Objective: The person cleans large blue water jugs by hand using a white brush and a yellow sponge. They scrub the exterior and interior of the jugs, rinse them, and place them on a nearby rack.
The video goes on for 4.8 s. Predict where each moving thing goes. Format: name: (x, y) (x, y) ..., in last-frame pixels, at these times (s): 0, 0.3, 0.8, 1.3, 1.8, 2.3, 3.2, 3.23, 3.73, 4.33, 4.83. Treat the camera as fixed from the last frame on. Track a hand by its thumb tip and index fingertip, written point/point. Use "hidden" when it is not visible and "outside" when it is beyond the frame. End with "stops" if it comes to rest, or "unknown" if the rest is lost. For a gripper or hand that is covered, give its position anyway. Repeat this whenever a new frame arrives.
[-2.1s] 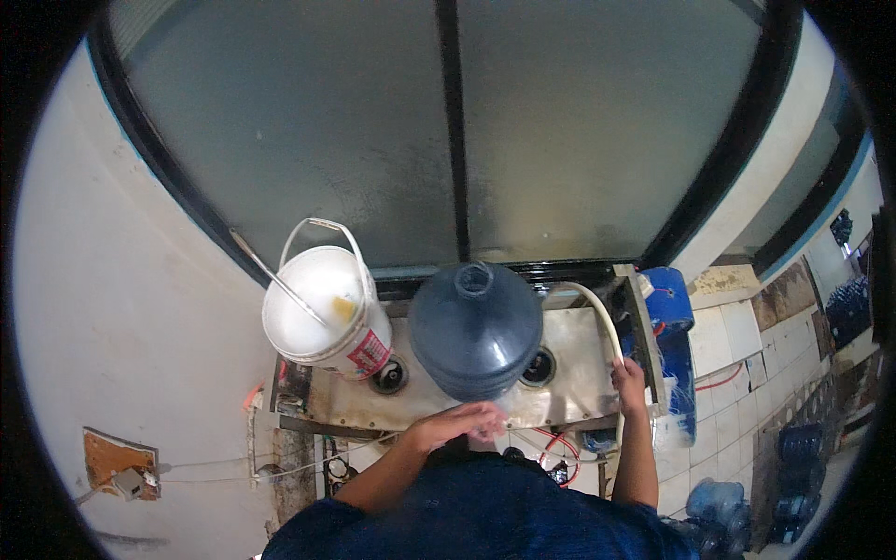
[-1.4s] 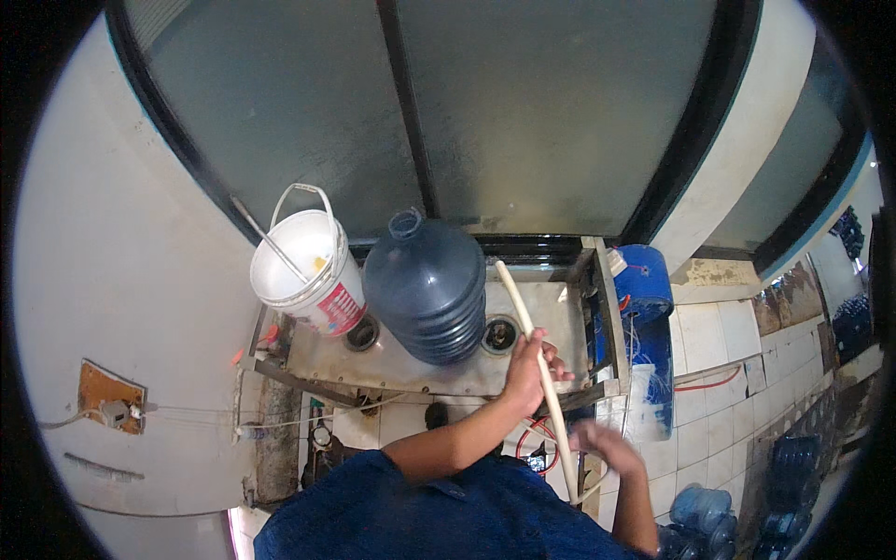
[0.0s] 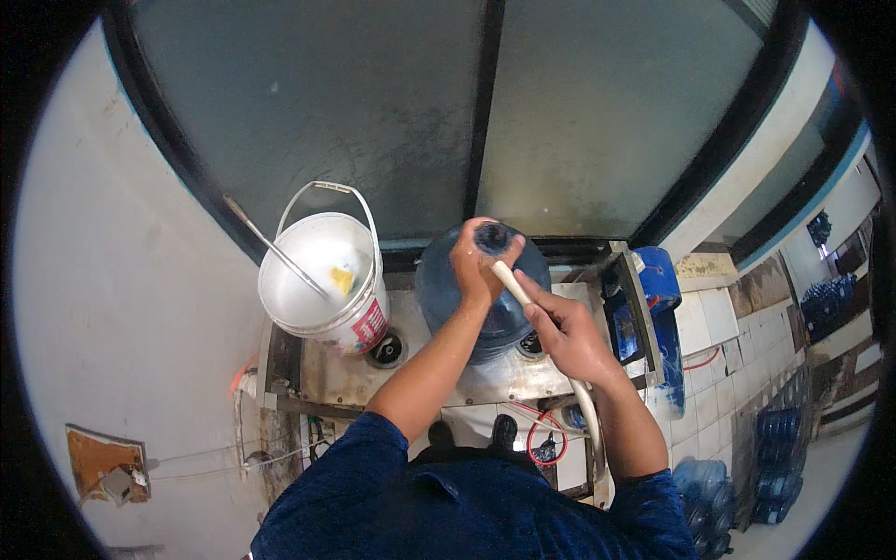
large blue water jug: (479, 291) (472, 293) (472, 290) (477, 290) (475, 296) (475, 293) (455, 339) (458, 336) (477, 312) (475, 322) (478, 321)
cream water hose: (549, 325) (544, 319) (560, 347) (565, 315) (560, 346) (564, 321) (570, 341) (569, 341) (484, 363) (591, 304) (522, 350)
left hand: (522, 241)/(499, 227) (508, 245)/(484, 224) (455, 282)/(409, 261) (499, 216)/(477, 209) (468, 284)/(440, 251) (497, 259)/(467, 229) (378, 402)/(369, 387) (378, 402)/(368, 385) (428, 312)/(402, 299) (407, 392)/(400, 364) (420, 319)/(409, 300)
right hand: (531, 313)/(521, 280) (525, 310)/(511, 278) (540, 327)/(530, 298) (538, 296)/(521, 260) (542, 333)/(531, 309) (545, 307)/(532, 277) (549, 319)/(541, 307) (547, 319)/(539, 306) (451, 351)/(438, 337) (564, 285)/(558, 277) (494, 337)/(482, 330)

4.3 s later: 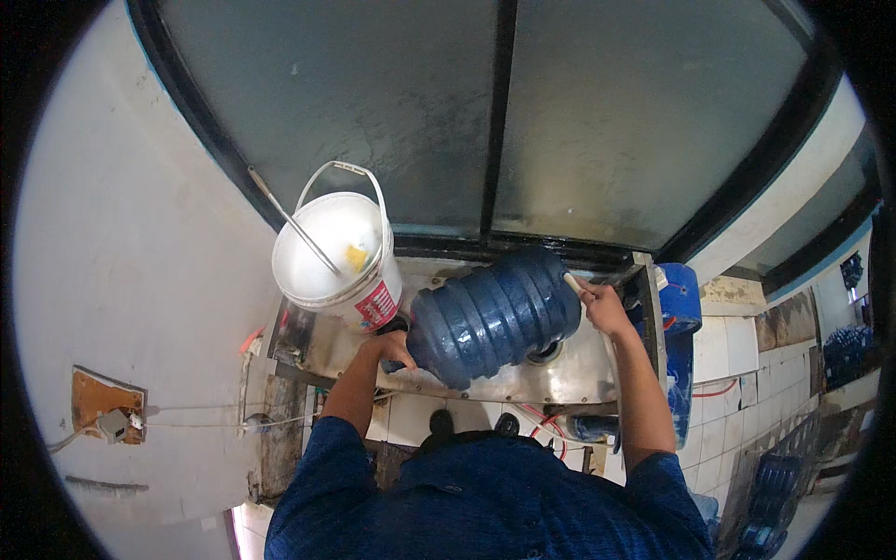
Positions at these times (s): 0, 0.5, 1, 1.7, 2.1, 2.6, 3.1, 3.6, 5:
large blue water jug: (490, 316) (491, 316) (490, 319) (499, 313) (498, 319) (481, 312) (491, 317) (472, 326) (507, 263)
cream water hose: (605, 316) (523, 353) (574, 326) (513, 361) (560, 334) (585, 312) (492, 354) (592, 320) (574, 338)
left hand: (408, 376)/(408, 347) (429, 306)/(423, 286) (427, 358)/(418, 330) (453, 301)/(442, 285) (435, 372)/(417, 327) (400, 352)/(392, 328) (406, 372)/(392, 339) (371, 373)/(368, 332) (562, 379)/(569, 393)
right hand: (580, 293)/(575, 284) (495, 335)/(485, 326) (552, 303)/(545, 289) (486, 347)/(472, 335) (539, 322)/(530, 312) (564, 296)/(555, 289) (464, 344)/(455, 335) (571, 306)/(565, 294) (570, 283)/(569, 276)

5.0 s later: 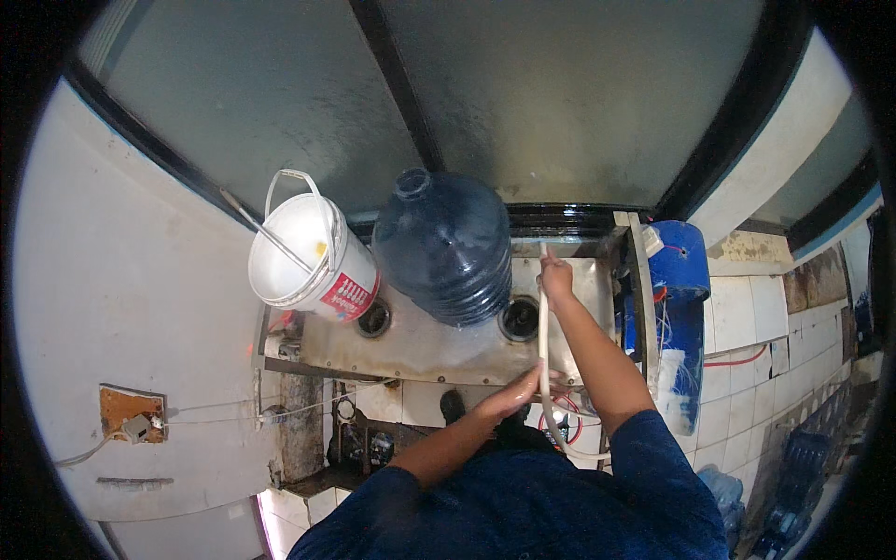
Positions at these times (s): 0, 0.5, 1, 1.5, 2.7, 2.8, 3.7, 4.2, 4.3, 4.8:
large blue water jug: (444, 249) (444, 249) (444, 249) (444, 249) (444, 249) (444, 249) (444, 252) (448, 254) (444, 252) (425, 248)
cream water hose: (545, 315) (572, 330) (600, 303) (612, 293) hidden hidden (581, 319) stops
yellow sponge: (321, 249) (321, 249) (321, 249) (321, 249) (326, 273) (315, 259) (497, 219) (483, 203) (477, 204) (444, 208)
left hand: (537, 360)/(551, 374) (565, 277)/(575, 303) (463, 347)/(466, 354) (359, 362)/(367, 360) (275, 274)/(273, 269) (267, 269)/(267, 264) (460, 250)/(416, 195) (449, 231)/(413, 202) (456, 219)/(434, 194) (412, 179)/(393, 165)
right hand: (541, 254)/(542, 245) (592, 418)/(596, 401) (594, 325)/(601, 288) (609, 288)/(615, 266) (317, 280)/(325, 277) (305, 265)/(311, 260) (481, 243)/(483, 214) (468, 211)/(476, 187) (456, 194)/(457, 179) (436, 189)/(427, 177)

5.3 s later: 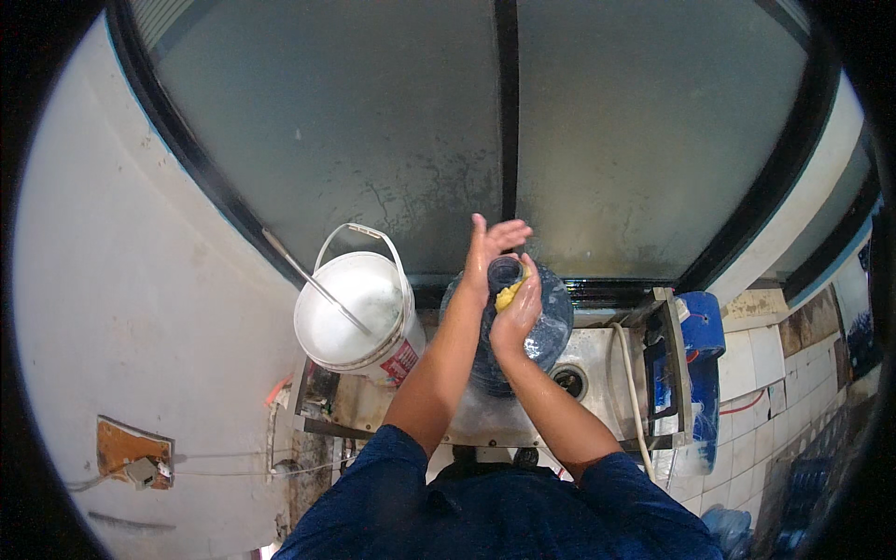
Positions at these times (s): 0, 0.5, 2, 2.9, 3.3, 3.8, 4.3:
large blue water jug: (508, 322) (498, 322) (489, 323) (493, 321) (505, 328) (503, 338) (511, 349)
yellow sponge: (508, 295) (517, 288) (530, 321) (550, 294) (566, 307) (564, 318) (564, 309)
left hand: (472, 215)/(521, 224) (459, 240)/(517, 243) (507, 308)/(474, 269) (515, 307)/(480, 269) (527, 293)/(517, 279) (531, 319)/(522, 300) (544, 336)/(534, 317)
right hand: (539, 276)/(514, 263) (541, 268)/(510, 258) (536, 311)/(543, 285) (551, 293)/(559, 265) (569, 311)/(571, 288) (567, 313)/(561, 292) (572, 301)/(555, 286)

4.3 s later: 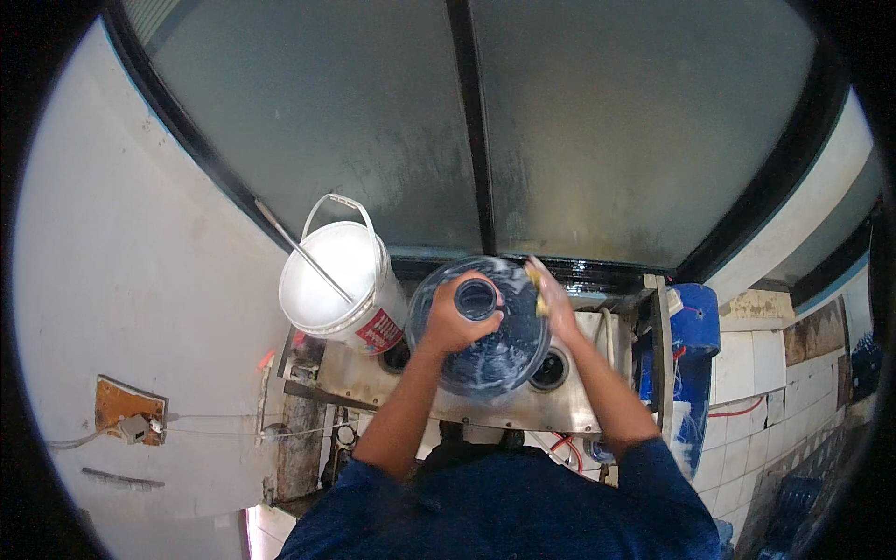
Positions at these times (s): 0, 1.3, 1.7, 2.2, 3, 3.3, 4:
large blue water jug: (479, 326) (483, 321) (497, 313) (514, 319) (515, 313) (513, 325) (510, 316)
yellow sponge: (536, 288) (598, 312) (607, 327) (592, 363) (591, 287) (592, 358) (576, 294)
left hand: (501, 315)/(492, 294) (389, 311)/(376, 293) (409, 282)/(414, 264) (430, 317)/(447, 324) (476, 350)/(442, 334) (459, 302)/(441, 290) (470, 271)/(459, 271)
right hand: (541, 280)/(527, 264) (611, 307)/(606, 300) (590, 319)/(598, 316) (569, 366)/(599, 341) (573, 287)/(594, 277) (574, 354)/(604, 334) (573, 292)/(589, 270)

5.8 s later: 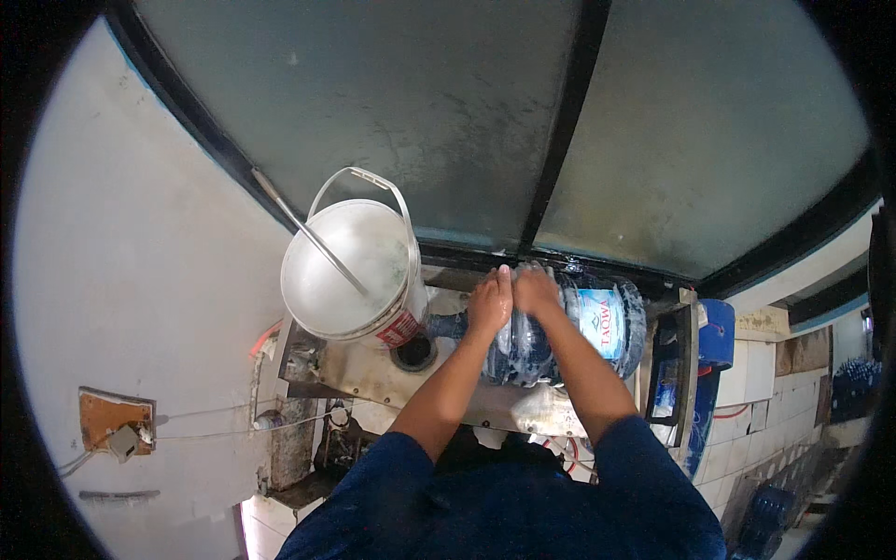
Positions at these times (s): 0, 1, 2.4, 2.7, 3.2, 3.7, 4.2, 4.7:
large blue water jug: (549, 326) (549, 324) (549, 329) (545, 326) (549, 319) (546, 310) (545, 305) (544, 302)
yellow sponge: hidden (561, 278) hidden hidden (610, 367) (584, 307) (581, 294) (566, 305)
left hand: (503, 268)/(502, 276) (510, 281)/(503, 265) (501, 299)/(496, 283) (513, 340)/(492, 316) (502, 279)/(499, 260) (502, 264)/(503, 254) (506, 259)/(507, 251) (508, 257)/(506, 248)
right hand: (510, 286)/(518, 276) (559, 283)/(569, 278) (597, 267)/(610, 267) (591, 267)/(611, 262) (598, 352)/(638, 336) (583, 299)/(598, 282) (574, 292)/(596, 281) (561, 298)/(570, 278)

